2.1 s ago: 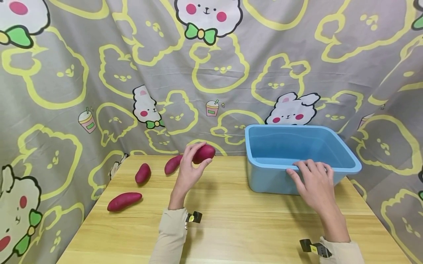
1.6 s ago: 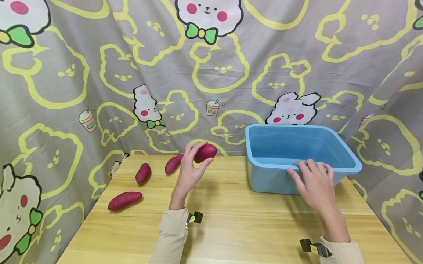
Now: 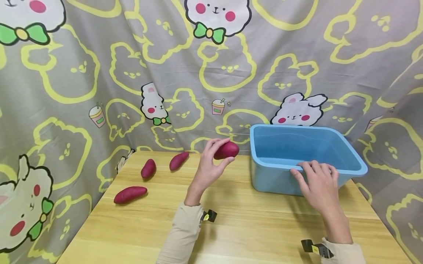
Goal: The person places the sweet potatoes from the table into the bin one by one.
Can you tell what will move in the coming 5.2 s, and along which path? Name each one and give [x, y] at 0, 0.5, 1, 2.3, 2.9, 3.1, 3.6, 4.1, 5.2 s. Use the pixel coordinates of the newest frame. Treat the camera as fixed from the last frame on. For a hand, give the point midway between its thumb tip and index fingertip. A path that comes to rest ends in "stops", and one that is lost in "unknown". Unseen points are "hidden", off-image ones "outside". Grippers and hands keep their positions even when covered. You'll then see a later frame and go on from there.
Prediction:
plump purple sweet potato: [227, 150] [233, 150] [242, 150] [259, 148] [271, 149] [274, 150] [277, 150] [277, 150] [273, 162]
left hand: [233, 149] [240, 150] [249, 150] [268, 148] [278, 149] [282, 150] [284, 151] [284, 151] [274, 158]

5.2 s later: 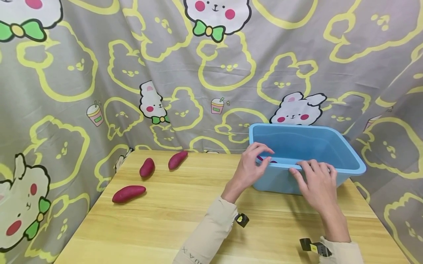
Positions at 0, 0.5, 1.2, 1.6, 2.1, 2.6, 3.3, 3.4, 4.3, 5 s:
left hand: [274, 157] [266, 160] [252, 162] [235, 160] [222, 158] [204, 156] [188, 156] [186, 156] [166, 162] [152, 165]

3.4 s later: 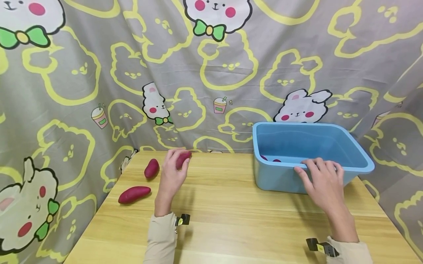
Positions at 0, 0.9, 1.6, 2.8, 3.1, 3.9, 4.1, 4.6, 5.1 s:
left hand: [189, 157] [169, 162] [156, 166] [147, 180] [144, 185] [144, 191] stops

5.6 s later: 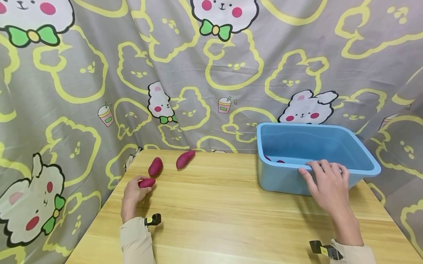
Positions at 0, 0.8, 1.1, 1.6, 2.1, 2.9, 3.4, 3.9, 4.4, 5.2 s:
long purple sweet potato: [143, 185] [145, 179] [145, 174] [146, 168] [148, 163] [152, 159] [158, 158] [162, 158] [170, 158] [178, 157]
left hand: [147, 185] [148, 179] [149, 173] [150, 165] [154, 161] [158, 156] [166, 155] [171, 155] [179, 154] [188, 154]

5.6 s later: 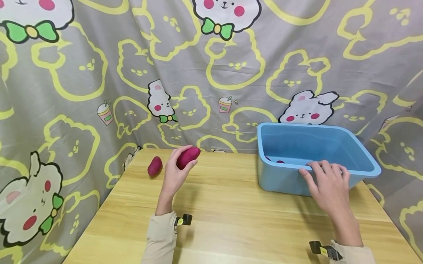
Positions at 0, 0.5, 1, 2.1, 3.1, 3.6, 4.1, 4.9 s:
long purple sweet potato: [188, 157] [193, 157] [198, 157] [217, 151] [243, 148] [251, 146] [258, 143] [274, 146]
left hand: [194, 154] [198, 154] [205, 154] [224, 149] [251, 144] [259, 143] [263, 140] [279, 144]

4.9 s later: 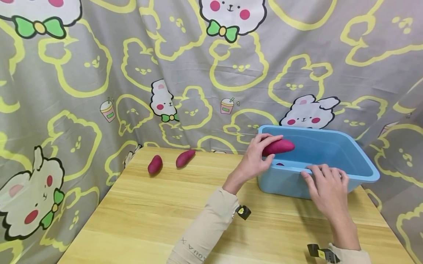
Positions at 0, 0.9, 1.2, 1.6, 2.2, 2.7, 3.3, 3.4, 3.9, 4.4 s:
long purple sweet potato: [277, 147] [286, 148] [288, 150] [296, 154] [309, 161] stops
left hand: [281, 146] [286, 149] [287, 150] [288, 155] [285, 157] [276, 154] [259, 153] [256, 153] [240, 151] [230, 149]

